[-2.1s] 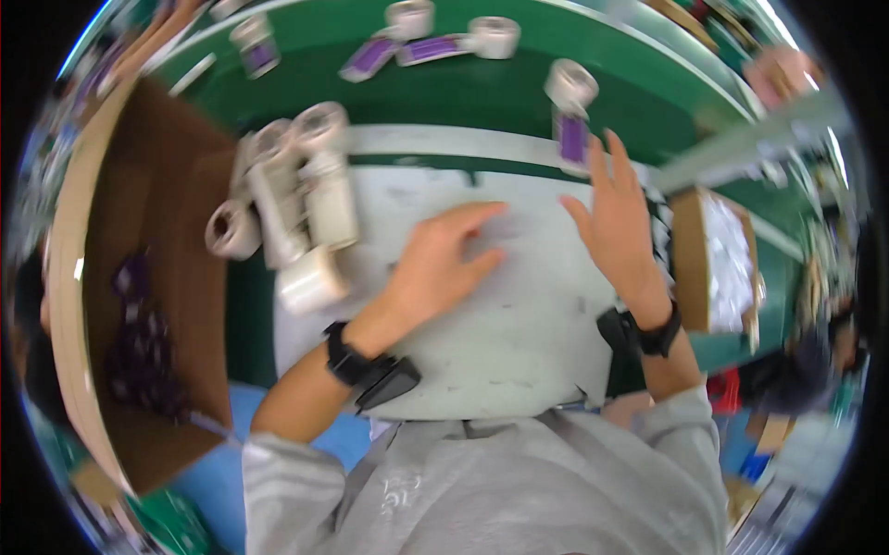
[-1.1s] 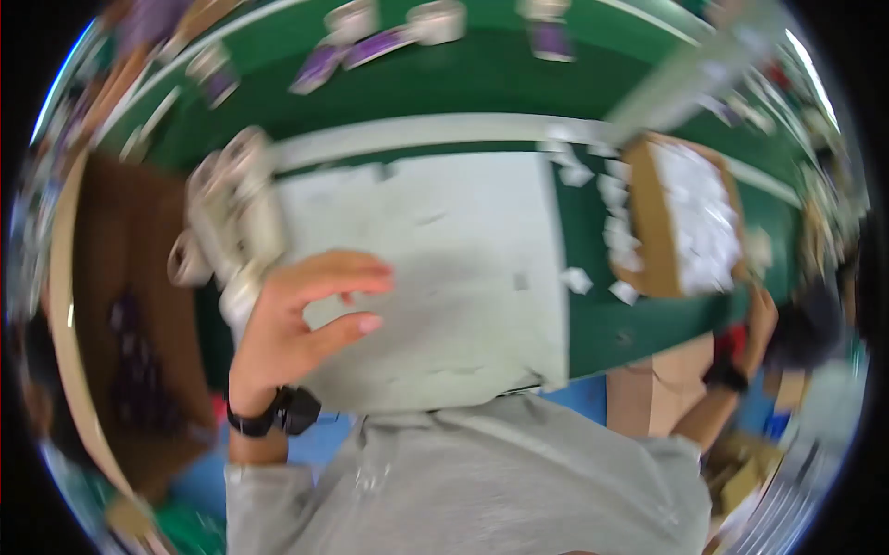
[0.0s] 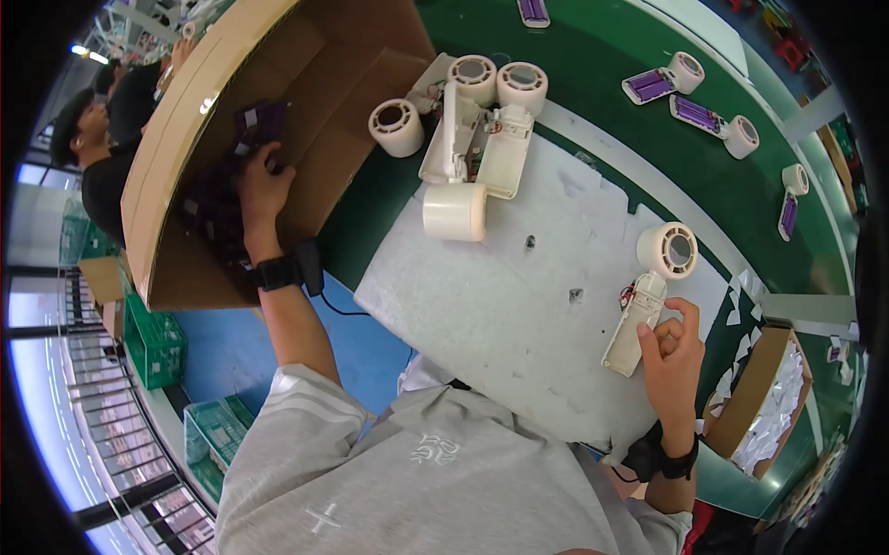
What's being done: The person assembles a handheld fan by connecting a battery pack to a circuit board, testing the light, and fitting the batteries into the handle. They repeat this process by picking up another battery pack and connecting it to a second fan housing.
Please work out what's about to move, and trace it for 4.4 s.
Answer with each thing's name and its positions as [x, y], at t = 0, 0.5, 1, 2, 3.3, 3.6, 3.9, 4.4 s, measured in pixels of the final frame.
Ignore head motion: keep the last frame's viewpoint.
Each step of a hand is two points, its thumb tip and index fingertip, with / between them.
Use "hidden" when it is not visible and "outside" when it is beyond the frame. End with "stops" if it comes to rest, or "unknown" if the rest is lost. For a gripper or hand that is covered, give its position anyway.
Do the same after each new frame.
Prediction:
purple battery pack: [258, 122] [263, 121] [741, 361] [750, 348] [653, 329] stops
left hand: [287, 165]/[278, 147] [279, 151]/[275, 141] [616, 323]/[639, 269] [622, 308]/[637, 283] [615, 323]/[631, 306] [621, 321]/[633, 299] [631, 322]/[637, 298] [631, 332]/[637, 310]
right hand: [647, 326]/[665, 303] [644, 326]/[664, 305] [724, 332]/[699, 330] [784, 348]/[784, 342] [632, 336]/[642, 321] [632, 330]/[642, 313] [634, 330]/[641, 316] [627, 331]/[636, 323]

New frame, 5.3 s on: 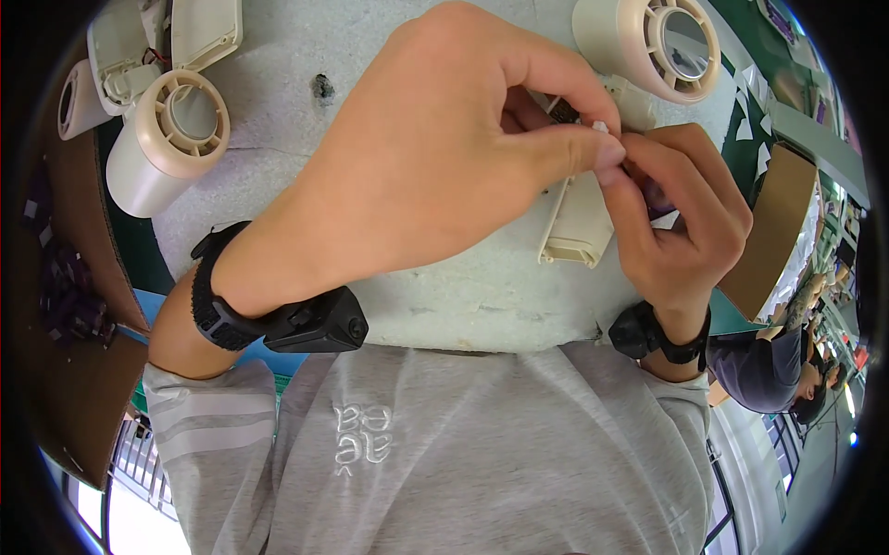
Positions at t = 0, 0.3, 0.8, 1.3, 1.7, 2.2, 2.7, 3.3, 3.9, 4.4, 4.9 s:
cream handheld fan housing with circuit board: [626, 107] [628, 107] [622, 122] [622, 126] [618, 131] [618, 122] [619, 123] [618, 123] [611, 128] [611, 125] [610, 148]
purple battery pack: [657, 198] [656, 208] [670, 209] [667, 220] [661, 219] [652, 206] [651, 202] [641, 222] stops
left hand: [601, 163]/[605, 145] [594, 169]/[619, 130] [617, 160]/[632, 104] [626, 140]/[663, 92] [579, 143]/[623, 81] [577, 151]/[631, 92] [551, 147]/[614, 95] [589, 168]/[622, 123] [587, 150]/[619, 108] [615, 153]/[665, 110] [579, 145]/[651, 128]
right hand: [614, 157]/[617, 139] [618, 162]/[620, 142] [609, 167]/[613, 151] [613, 167]/[621, 151] [608, 167]/[614, 148] [625, 141]/[654, 92] [620, 139]/[645, 84] [632, 134]/[651, 101] [628, 150]/[644, 124] [630, 144]/[642, 114] [630, 140]/[645, 124]

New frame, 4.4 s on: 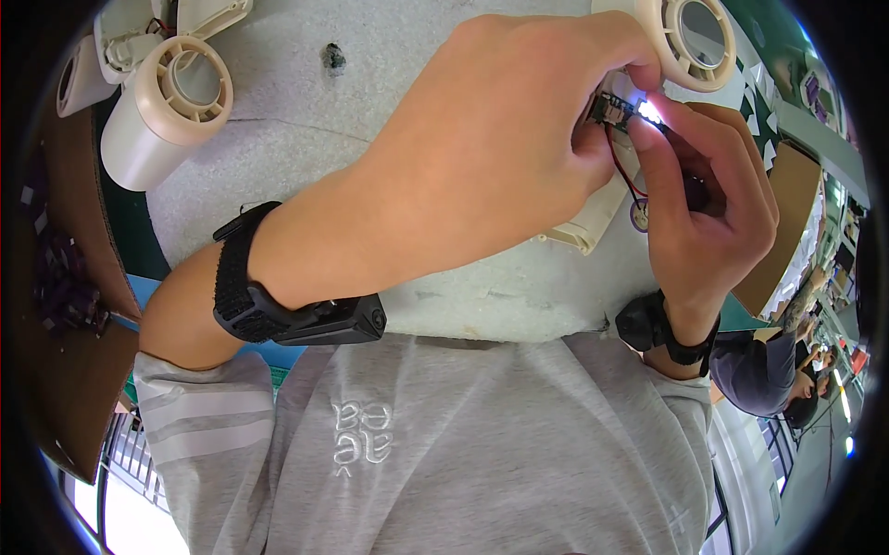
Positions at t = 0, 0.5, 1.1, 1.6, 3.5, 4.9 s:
cream handheld fan housing with circuit board: [628, 108] [626, 132] [624, 117] [605, 90] stops
purple battery pack: [658, 207] [657, 216] [670, 224] [691, 168] [668, 143] [669, 142]
left hand: [634, 134]/[683, 94] [599, 124]/[671, 110] [600, 137]/[656, 113] [588, 86]/[645, 62] [599, 87]/[651, 66] [583, 94]/[647, 72]
right hand: [644, 130]/[658, 100] [644, 126]/[659, 111] [614, 251]/[648, 110] [698, 166]/[678, 109] [686, 179]/[694, 173] [816, 196]/[824, 178]

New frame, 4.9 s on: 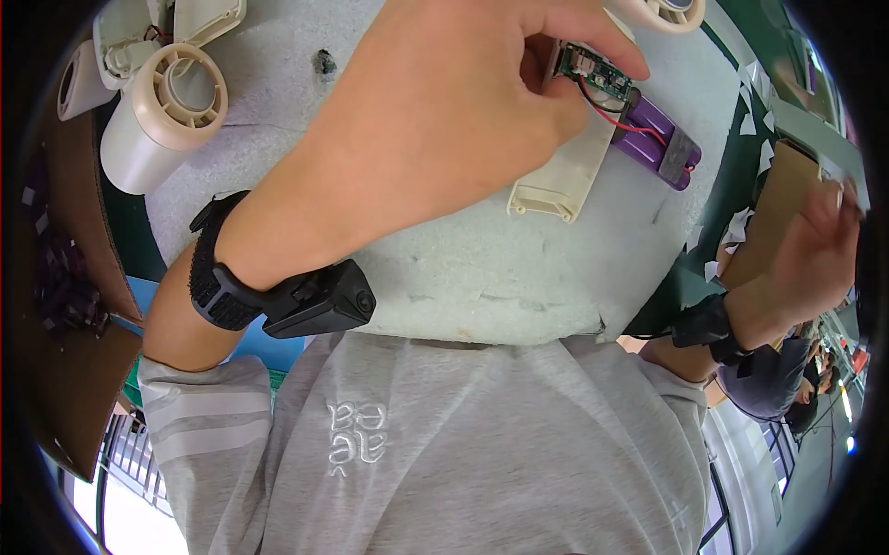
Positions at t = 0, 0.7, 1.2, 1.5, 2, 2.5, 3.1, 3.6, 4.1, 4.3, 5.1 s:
cream handheld fan housing with circuit board: [590, 94] [583, 102] [583, 100] [583, 99] [600, 85] [592, 79] [598, 77] [590, 70] [584, 57] [609, 28] outside
purple battery pack: [656, 140] [648, 217] [669, 248] [633, 242] [572, 196] [559, 184] [565, 172] [559, 169] [559, 136] [574, 125] outside
left hand: [567, 94]/[632, 70] [555, 95]/[631, 62] [589, 100]/[645, 62] [618, 98]/[653, 60] [614, 84]/[646, 58] [622, 68]/[650, 52] [616, 71]/[634, 59] [605, 90]/[625, 82] [564, 130]/[626, 82] [540, 148]/[619, 79] [540, 97]/[598, 18]
right hand: [813, 192]/[820, 173] [650, 219]/[642, 99] [672, 343]/[627, 111] [612, 304]/[644, 148] [566, 246]/[589, 151] [553, 232]/[592, 160] [561, 222]/[590, 163] [554, 211]/[619, 208] [553, 211]/[614, 165] [546, 212]/[605, 132] [652, 43]/[714, 6]

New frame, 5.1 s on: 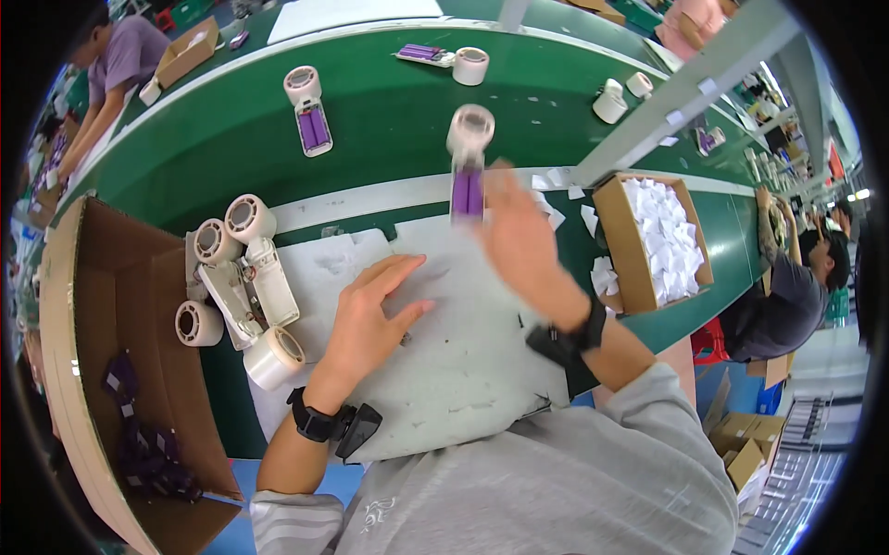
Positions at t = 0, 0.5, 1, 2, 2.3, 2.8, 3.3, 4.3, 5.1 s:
cream handheld fan housing with circuit board: [469, 160] [514, 80] [514, 80] [514, 80] [514, 80] [514, 80] [514, 80] hidden hidden
purple battery pack: [468, 191] [505, 89] [505, 89] [505, 89] [505, 89] [505, 89] [505, 89] hidden hidden
cream handheld fan housing with circuit board: hidden hidden [662, 104] [626, 252] [490, 273] [479, 295] [479, 295] [470, 281] [470, 282]
purple battery pack: [121, 382] [121, 382] [121, 382] [128, 358] [202, 344] [443, 261] [506, 265] [480, 277] [471, 292]
left hand: [426, 310]/[426, 261] [424, 311]/[428, 284] [445, 316]/[445, 294] [126, 361]/[117, 350] [179, 364]/[173, 310] [468, 283]/[447, 228] [460, 323]/[460, 292] [429, 307]/[444, 290] [444, 314]/[450, 291]
right hand: [475, 233]/[486, 178] [764, 146]/[765, 134] [652, 114]/[644, 98] [672, 247]/[667, 210] [475, 223]/[469, 218] [487, 295]/[478, 260] [562, 229]/[546, 236] [473, 312]/[467, 299] [491, 290]/[461, 273]

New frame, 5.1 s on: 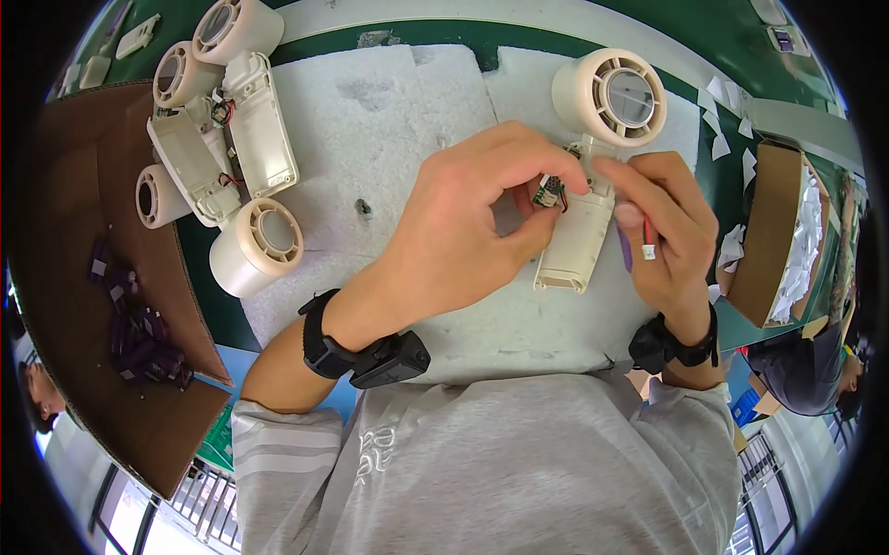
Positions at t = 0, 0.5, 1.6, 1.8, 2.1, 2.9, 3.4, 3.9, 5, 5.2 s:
purple battery pack: [632, 239] [641, 236] [637, 238] [640, 236] [637, 240] [618, 238] [626, 232] [611, 250] [620, 252] [620, 248]
left hand: [545, 213]/[569, 186] [573, 224]/[572, 196] [539, 212]/[571, 163] [545, 213]/[575, 164] [536, 212]/[577, 171] [541, 199]/[589, 162] [543, 199]/[584, 173] [564, 204]/[584, 168] [552, 200]/[581, 153] [547, 200]/[581, 157]
right hand: [621, 203]/[599, 169] [596, 199]/[593, 168] [584, 223]/[585, 203] [586, 222]/[585, 201] [580, 219]/[586, 204] [587, 202]/[614, 160] [586, 199]/[606, 157] [588, 190]/[606, 158] [599, 198]/[609, 182] [603, 195]/[609, 178]

